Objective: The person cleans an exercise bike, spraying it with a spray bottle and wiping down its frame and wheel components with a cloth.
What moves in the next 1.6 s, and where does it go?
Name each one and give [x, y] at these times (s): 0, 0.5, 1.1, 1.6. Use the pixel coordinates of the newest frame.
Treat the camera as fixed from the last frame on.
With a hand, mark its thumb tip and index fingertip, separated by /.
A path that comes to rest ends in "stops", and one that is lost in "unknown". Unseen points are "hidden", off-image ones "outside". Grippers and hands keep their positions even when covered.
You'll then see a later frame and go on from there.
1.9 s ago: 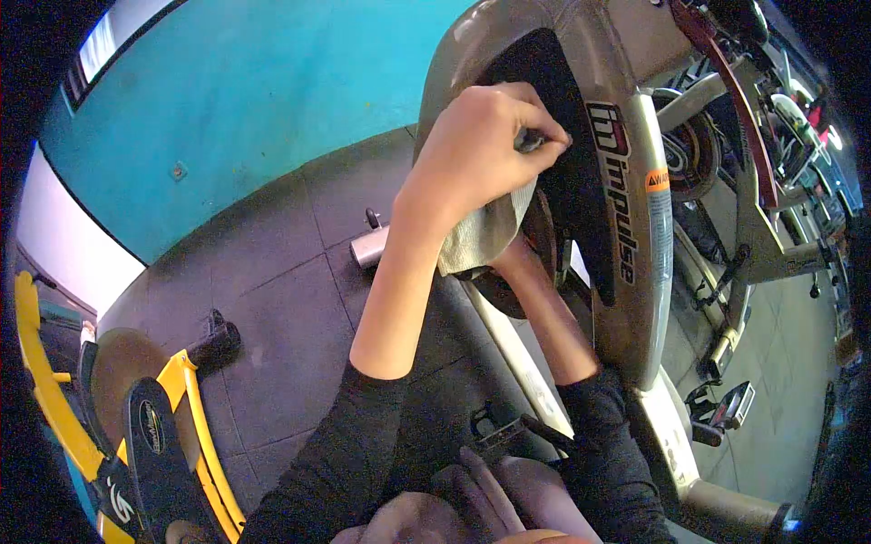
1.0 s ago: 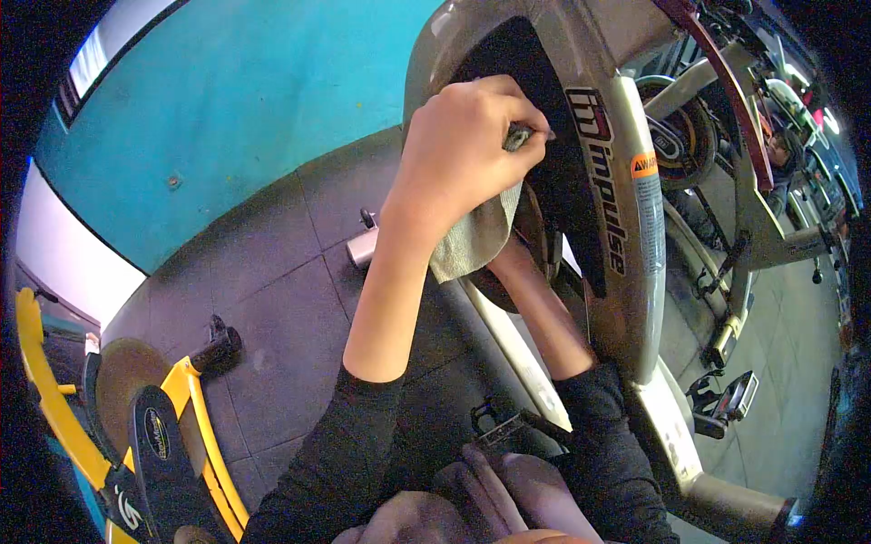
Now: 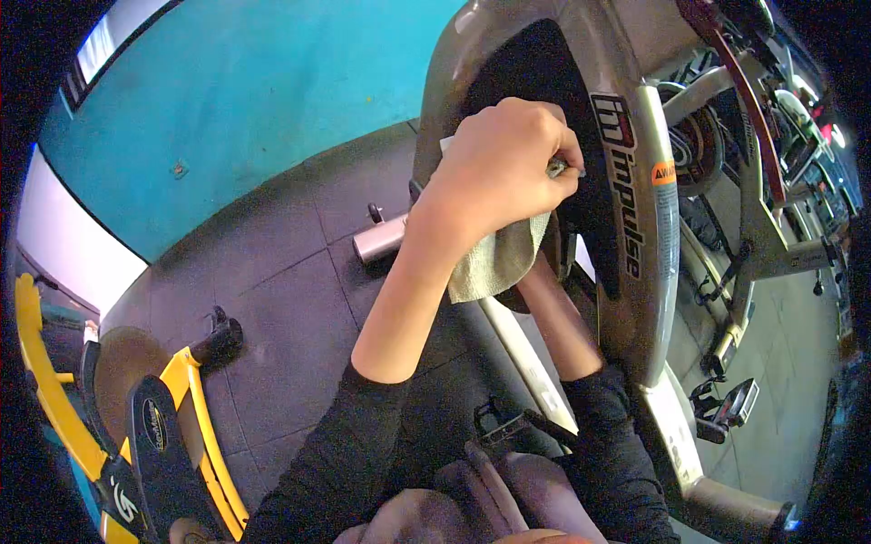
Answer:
grey-green cleaning cloth: [501, 248] [511, 220] [503, 254] [519, 220]
clear plastic spray bottle: [448, 146] [446, 154] [445, 163] hidden
left hand: [566, 173]/[566, 161] [561, 119]/[555, 103] [577, 191]/[577, 175] [569, 116]/[567, 102]

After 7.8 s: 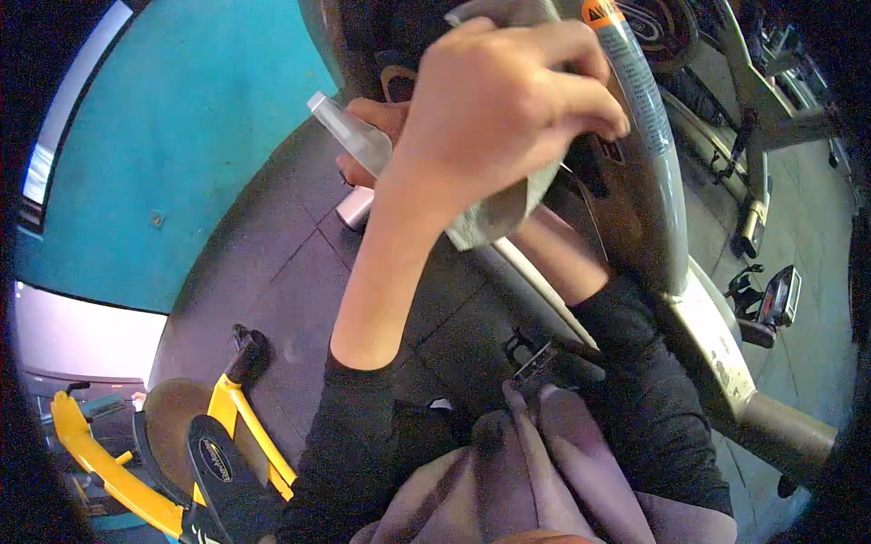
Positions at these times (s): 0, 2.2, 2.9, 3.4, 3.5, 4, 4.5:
grey-green cleaning cloth: [504, 197] [570, 217] [221, 198] [330, 258] [324, 262] [328, 174] [342, 140]
clear plastic spray bottle: hidden hidden [368, 181] [374, 275] [379, 259] [384, 204] [270, 202]
left hand: [588, 122]/[594, 128] [621, 108]/[642, 100] [189, 119]/[181, 111] [330, 193]/[335, 191] [327, 176]/[336, 173] [431, 222]/[369, 124] [273, 161]/[248, 124]

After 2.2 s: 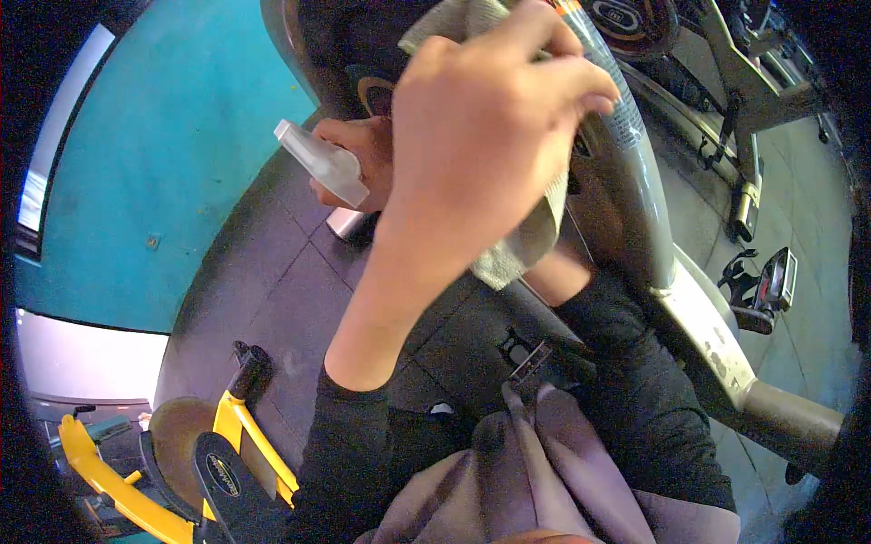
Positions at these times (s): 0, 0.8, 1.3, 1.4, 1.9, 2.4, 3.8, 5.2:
grey-green cleaning cloth: [531, 218] [204, 223] [314, 273] [309, 277] [304, 191] [311, 159] [397, 165] [383, 149]
clear plastic spray bottle: hidden [342, 196] [356, 287] [359, 271] [359, 217] [253, 222] [382, 246] [394, 261]
left hand: [576, 99]/[597, 87] [167, 150]/[160, 143] [309, 210]/[315, 207] [304, 194]/[314, 190] [404, 232]/[339, 140] [251, 183]/[226, 148] [394, 242]/[389, 216] [409, 249]/[398, 210]

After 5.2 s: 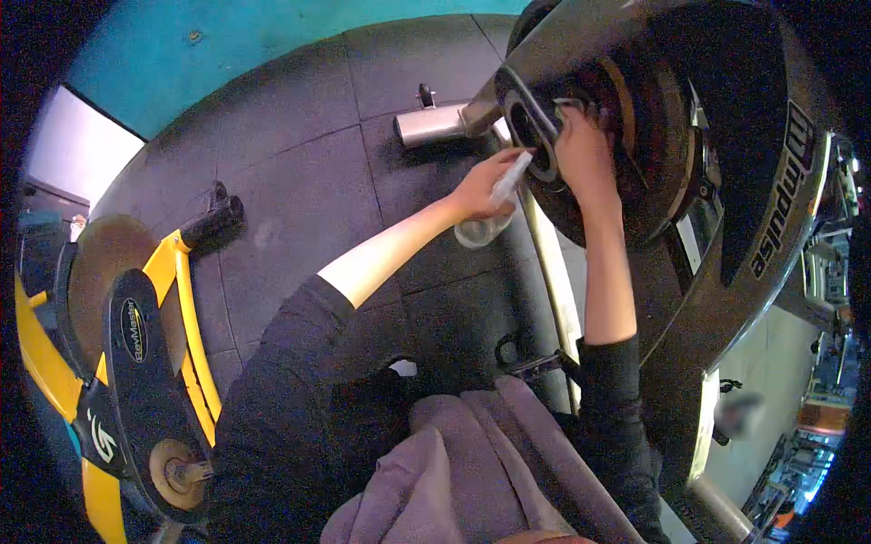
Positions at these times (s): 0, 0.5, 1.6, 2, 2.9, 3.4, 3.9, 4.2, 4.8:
grey-green cleaning cloth: [569, 109] [561, 100] [566, 129] [549, 111] [575, 137] [589, 152] [587, 141] [586, 143] [585, 172]
left hand: [521, 208]/[527, 165] [507, 222]/[523, 187] [510, 220]/[530, 186] [513, 217]/[522, 186] [505, 215]/[517, 188] [510, 214]/[525, 182] [512, 206]/[518, 171] [515, 204]/[519, 174] [512, 204]/[508, 178]
right hand: [567, 122]/[564, 108] [549, 112]/[548, 103] [523, 162]/[587, 116] [546, 128]/[571, 99] [555, 93]/[556, 83] [539, 180]/[591, 159] [556, 163]/[589, 144] [559, 166]/[590, 149] [587, 182]/[590, 172]

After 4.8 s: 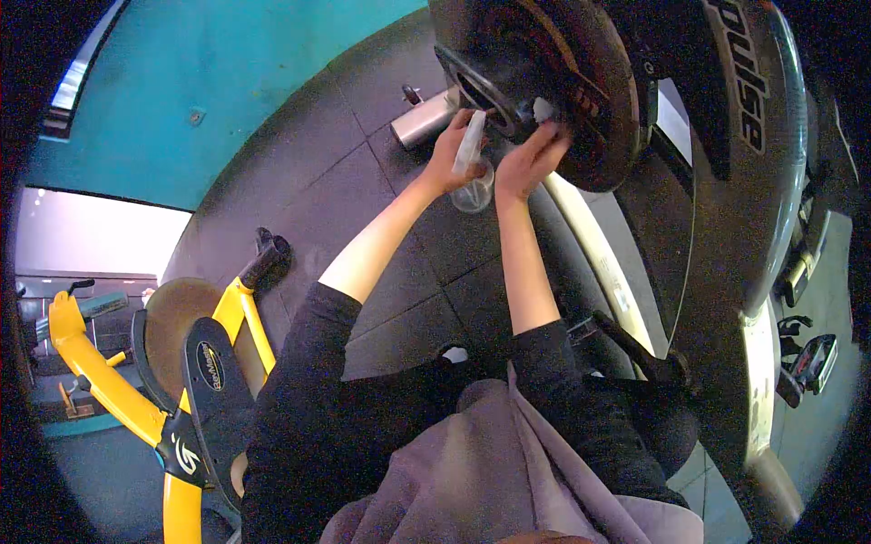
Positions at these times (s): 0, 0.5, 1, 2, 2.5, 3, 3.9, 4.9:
grey-green cleaning cloth: [543, 112] [510, 78] [521, 104] [518, 71] [528, 105] [535, 81] [526, 95] hidden
right hand: [545, 120]/[553, 110] [510, 67]/[539, 51] [510, 98]/[532, 86] [510, 71]/[539, 72] [526, 98]/[544, 85] [528, 75]/[555, 73] [519, 89]/[538, 77] [560, 114]/[559, 103]

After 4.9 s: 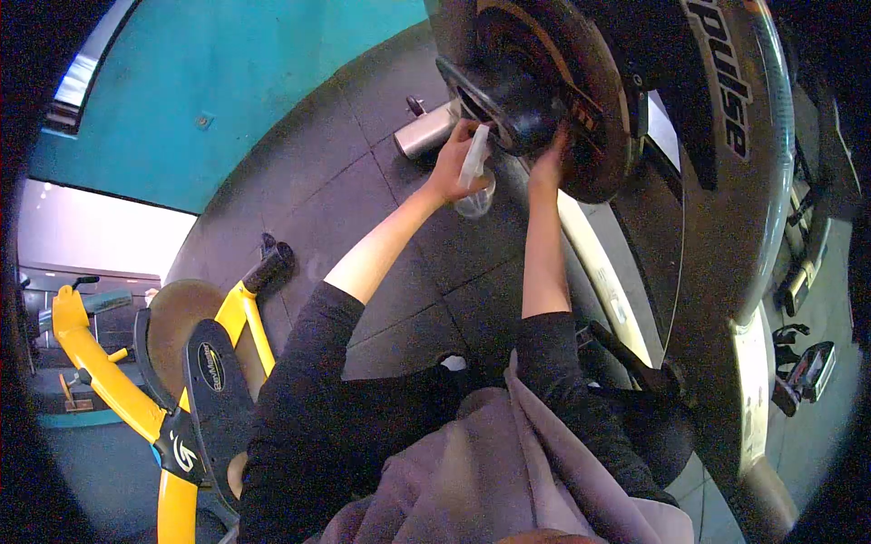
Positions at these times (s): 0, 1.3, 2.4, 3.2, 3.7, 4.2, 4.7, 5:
grey-green cleaning cloth: hidden [515, 149] [512, 161] [528, 166] [536, 148] [548, 152] [538, 162] [547, 151]
right hand: [558, 126]/[557, 115] [508, 157]/[532, 137] [540, 150]/[526, 134] [545, 161]/[543, 151] [543, 133]/[540, 131] [518, 163]/[530, 139] [524, 173]/[528, 150] [524, 157]/[532, 137]

